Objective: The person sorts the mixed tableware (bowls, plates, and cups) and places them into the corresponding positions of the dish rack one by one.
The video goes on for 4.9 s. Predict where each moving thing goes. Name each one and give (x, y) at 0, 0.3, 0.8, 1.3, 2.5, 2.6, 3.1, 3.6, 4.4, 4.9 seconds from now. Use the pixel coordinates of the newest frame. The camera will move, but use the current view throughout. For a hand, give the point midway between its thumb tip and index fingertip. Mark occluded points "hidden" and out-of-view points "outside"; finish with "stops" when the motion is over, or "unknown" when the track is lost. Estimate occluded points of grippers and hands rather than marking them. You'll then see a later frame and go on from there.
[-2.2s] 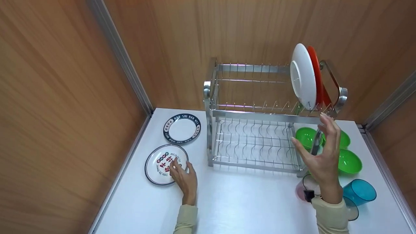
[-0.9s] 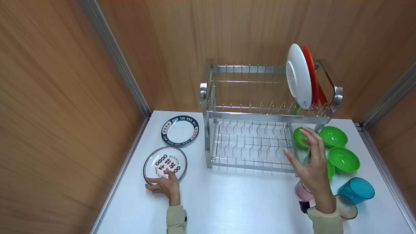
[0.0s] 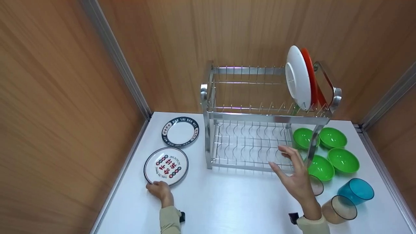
white plate with red characters: (166, 167) (166, 166) (170, 168) (177, 170) (204, 181) (207, 182) (217, 185) (224, 181) (228, 175) (235, 167)
left hand: (148, 182) (147, 179) (148, 179) (153, 179) (178, 174) (180, 173) (193, 169) (196, 165) (199, 158) (198, 152)
right hand: (272, 156) (262, 164) (251, 174) (241, 180) (223, 190) (223, 190) (222, 194) (230, 192) (235, 187) (243, 180)

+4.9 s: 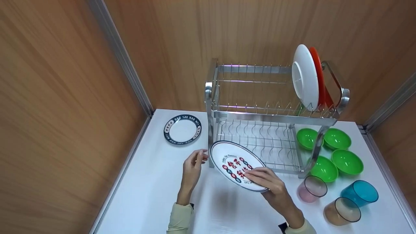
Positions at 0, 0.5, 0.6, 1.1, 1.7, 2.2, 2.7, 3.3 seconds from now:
white plate with red characters: (239, 166) (248, 160) (250, 159) (258, 155) (273, 146) (289, 139) (306, 129) (316, 117)
left hand: (201, 151) (190, 148) (188, 148) (176, 145) (168, 144) (167, 145) (169, 142) (171, 142)
right hand: (246, 180) (256, 176) (257, 175) (264, 173) (276, 164) (290, 159) (308, 149) (316, 141)

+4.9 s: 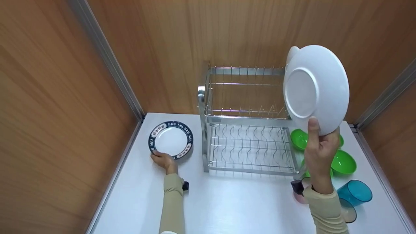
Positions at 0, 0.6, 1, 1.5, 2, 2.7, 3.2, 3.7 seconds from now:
white plate with red characters: (316, 90) (315, 86) (312, 85) (308, 81) (303, 79) (296, 80) (293, 80) (291, 78)
white plate with dark blue lettered rim: (171, 140) (168, 143) (167, 145) (165, 149) (167, 154) (175, 159) (185, 162) (192, 164)
left hand: (149, 150) (146, 153) (144, 157) (142, 160) (142, 164) (148, 166) (157, 166) (165, 166)
right hand: (314, 113) (311, 109) (307, 108) (304, 103) (300, 95) (296, 88) (294, 84) (292, 81)

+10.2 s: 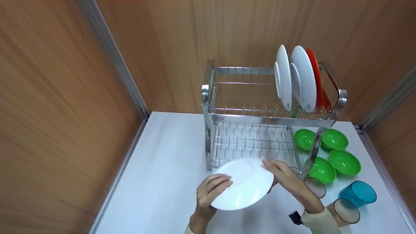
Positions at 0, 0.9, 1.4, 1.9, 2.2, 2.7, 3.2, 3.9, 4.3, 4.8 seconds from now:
white plate with dark blue lettered rim: (240, 183) (246, 176) (249, 175) (251, 172) (251, 171) (254, 166) (260, 153) (263, 147) (265, 146) (273, 137)
left hand: (228, 185) (234, 187) (230, 181) (215, 163) (207, 154) (206, 147) (207, 142) (209, 144) stops
right hand: (257, 162) (261, 164) (257, 166) (259, 168) (260, 172) (267, 172) (277, 166) (280, 165) (281, 165) (287, 163)

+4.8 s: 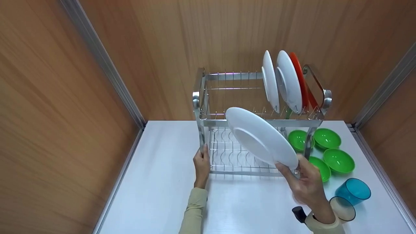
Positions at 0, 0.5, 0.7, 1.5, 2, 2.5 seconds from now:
white plate with dark blue lettered rim: (262, 139) (267, 125) (271, 119) (263, 115) (264, 113) (274, 103)
right hand: (276, 163) (280, 153) (283, 149) (274, 147) (272, 145) (279, 136)

